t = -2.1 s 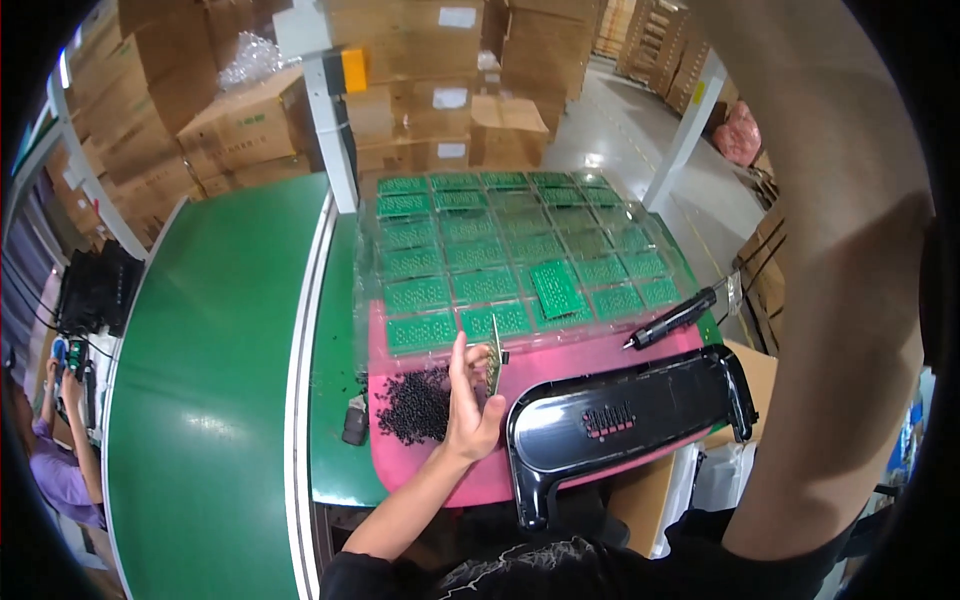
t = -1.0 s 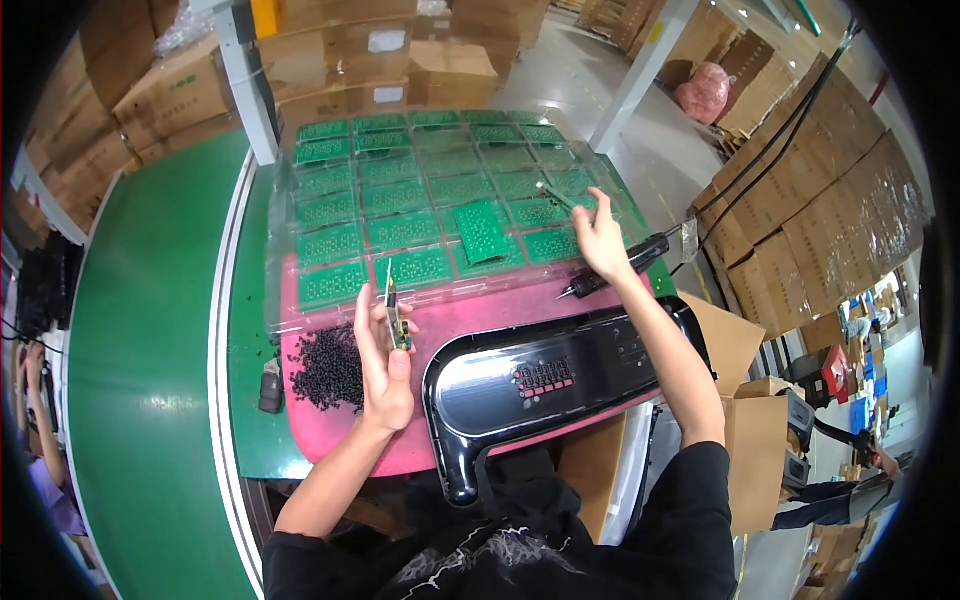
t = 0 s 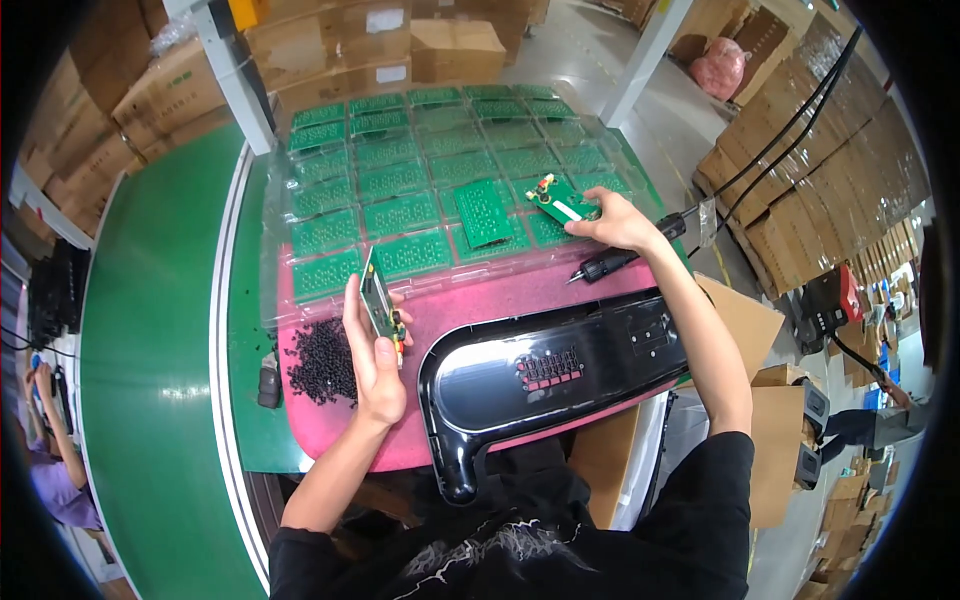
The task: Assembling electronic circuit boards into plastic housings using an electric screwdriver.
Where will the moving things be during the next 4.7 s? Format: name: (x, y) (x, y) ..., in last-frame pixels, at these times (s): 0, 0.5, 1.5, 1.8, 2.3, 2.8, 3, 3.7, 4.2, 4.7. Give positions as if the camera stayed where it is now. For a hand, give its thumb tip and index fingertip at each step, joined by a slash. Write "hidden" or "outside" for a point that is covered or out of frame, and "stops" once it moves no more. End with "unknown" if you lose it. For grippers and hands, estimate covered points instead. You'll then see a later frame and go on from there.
green circuit board with white label: (379, 300) (378, 299) (377, 296) (379, 296) (436, 309) (572, 332) (585, 355) (548, 363) stops
green circuit board: (562, 202) (550, 201) (544, 198) (543, 201) (563, 208) stops
green circuit board: (483, 213) (483, 213) (553, 186) (544, 193) (559, 201) stops
left hand: (382, 338)/(349, 278) (383, 339)/(353, 276) (377, 332)/(350, 273) (375, 328)/(355, 272) (398, 307)/(419, 264) (536, 376)/(534, 295) (542, 406)/(551, 332) (514, 400)/(508, 349) stops
right hand: (566, 225)/(587, 199) (546, 225)/(578, 170) (560, 216)/(584, 148) (553, 222)/(572, 157) (516, 279)/(511, 205) (635, 307)/(627, 298) (643, 327)/(633, 320) (592, 380)/(590, 330) stops

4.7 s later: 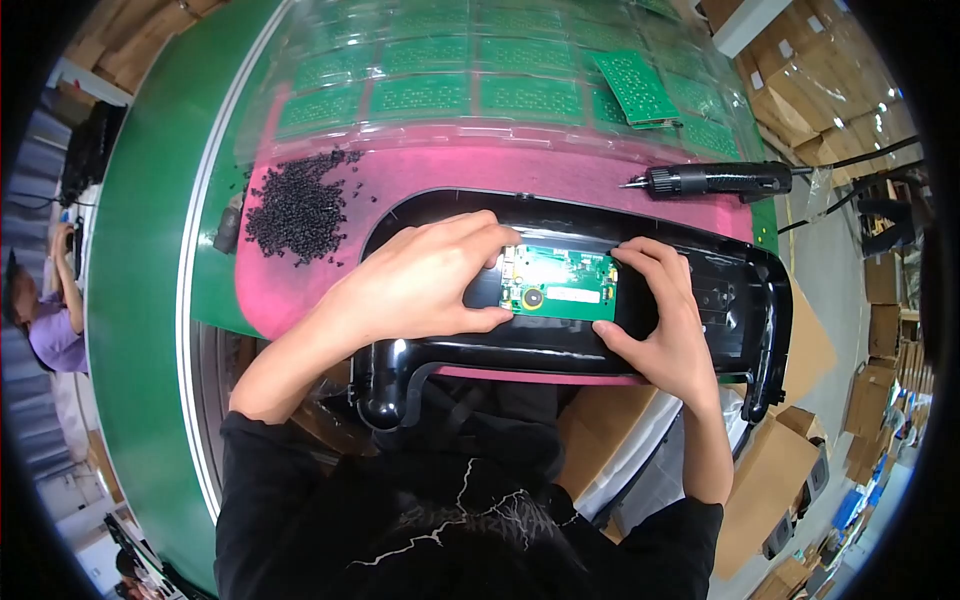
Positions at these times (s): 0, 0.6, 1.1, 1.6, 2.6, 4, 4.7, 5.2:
black electric screwdriver: (715, 180) (715, 180) (713, 171) (696, 149) (745, 205) (816, 344) (793, 326) (784, 296)
left hand: (495, 309)/(512, 240) (486, 279)/(486, 224) (370, 206)/(361, 189) (370, 190)/(368, 181) (536, 209)/(549, 196) unknown
right hand: (608, 326)/(623, 256) (656, 311)/(675, 235) (766, 174)/(780, 155) (742, 129)/(777, 127) (851, 184)/(826, 168) (865, 352)/(858, 330) (847, 330)/(839, 313) (845, 305)/(831, 283)

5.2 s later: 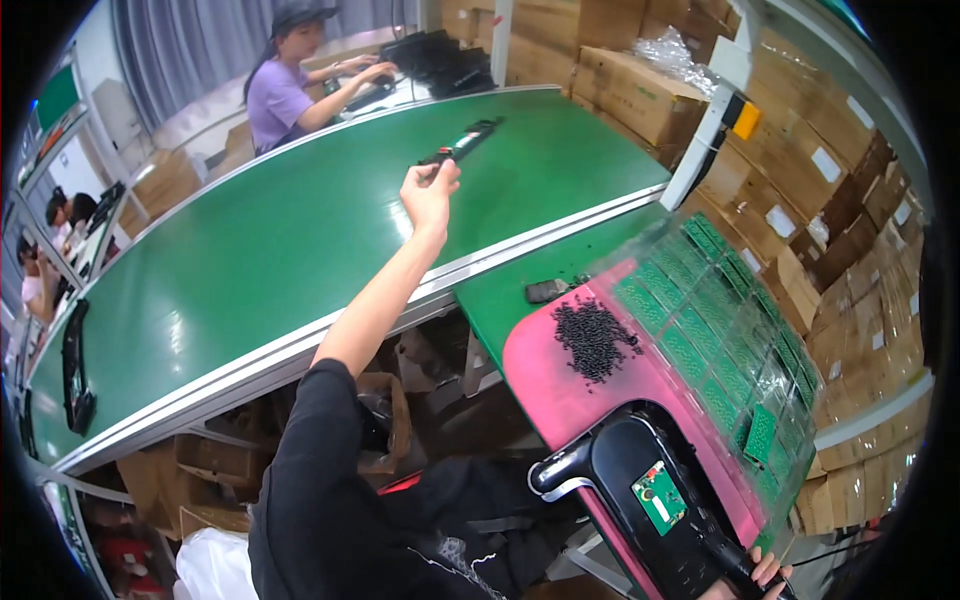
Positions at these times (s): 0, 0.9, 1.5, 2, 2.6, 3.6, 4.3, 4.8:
black electric screwdriver: (750, 577) (765, 540) (762, 544) (769, 545) (755, 579) (743, 578) (759, 532) (769, 507)
long black plastic panel with circuit board: (458, 147) (473, 191) (473, 191) (473, 191) (473, 191) hidden hidden hidden
left hand: (450, 161)/(438, 165) (667, 497)/(687, 478) (670, 517)/(681, 501) (680, 484)/(693, 486) (659, 520)/(665, 503) (656, 526)/(660, 518) (643, 493)/(647, 483) (646, 485)/(647, 479)
right hand: (782, 588)/(782, 573) (806, 537)/(805, 522) (802, 575)/(807, 519) (809, 587)/(821, 513) unknown

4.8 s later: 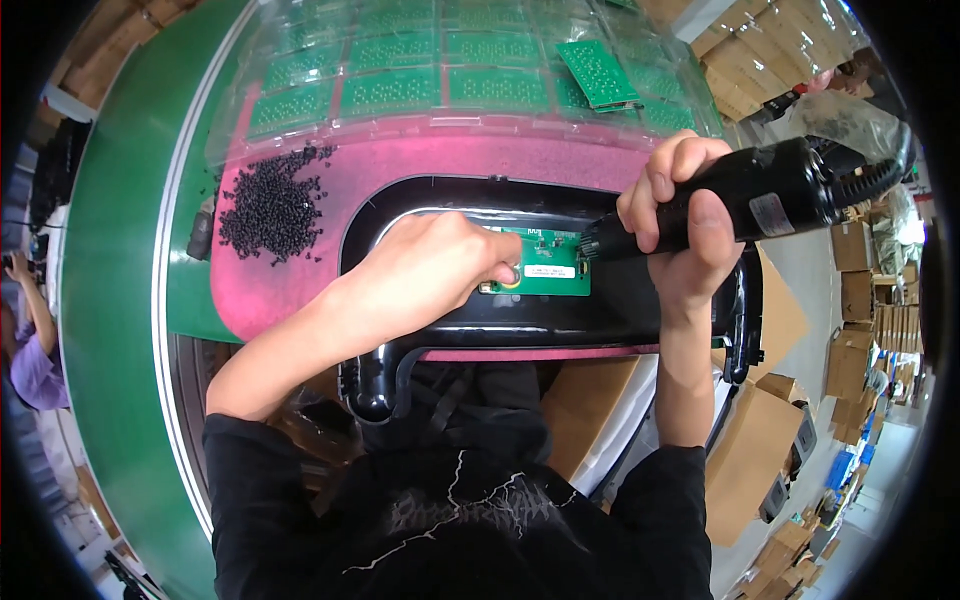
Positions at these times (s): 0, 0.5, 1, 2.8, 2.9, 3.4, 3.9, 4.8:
green circuit board: (602, 79) (602, 79) (602, 79) (676, 83) (690, 90) (768, 97) hidden hidden
green circuit board: (598, 73) (598, 73) (598, 73) (676, 83) (690, 90) (768, 97) hidden hidden
black electric screwdriver: (717, 202) (729, 209) (689, 137) outside outside outside (470, 4) (880, 397)
left hand: (506, 275)/(502, 262) (546, 258)/(541, 235) (605, 251)/(598, 233) (535, 81)/(541, 103) (558, 87)/(560, 108) (534, 138)/(537, 156) (461, 146)/(468, 151) unknown
right hand: (697, 208)/(683, 160) (779, 162)/(750, 165) (769, 132)/(709, 73) (662, 34)/(654, 33) (677, 37)/(657, 58) (753, 119)/(796, 106) (348, 532)/(99, 397) unknown

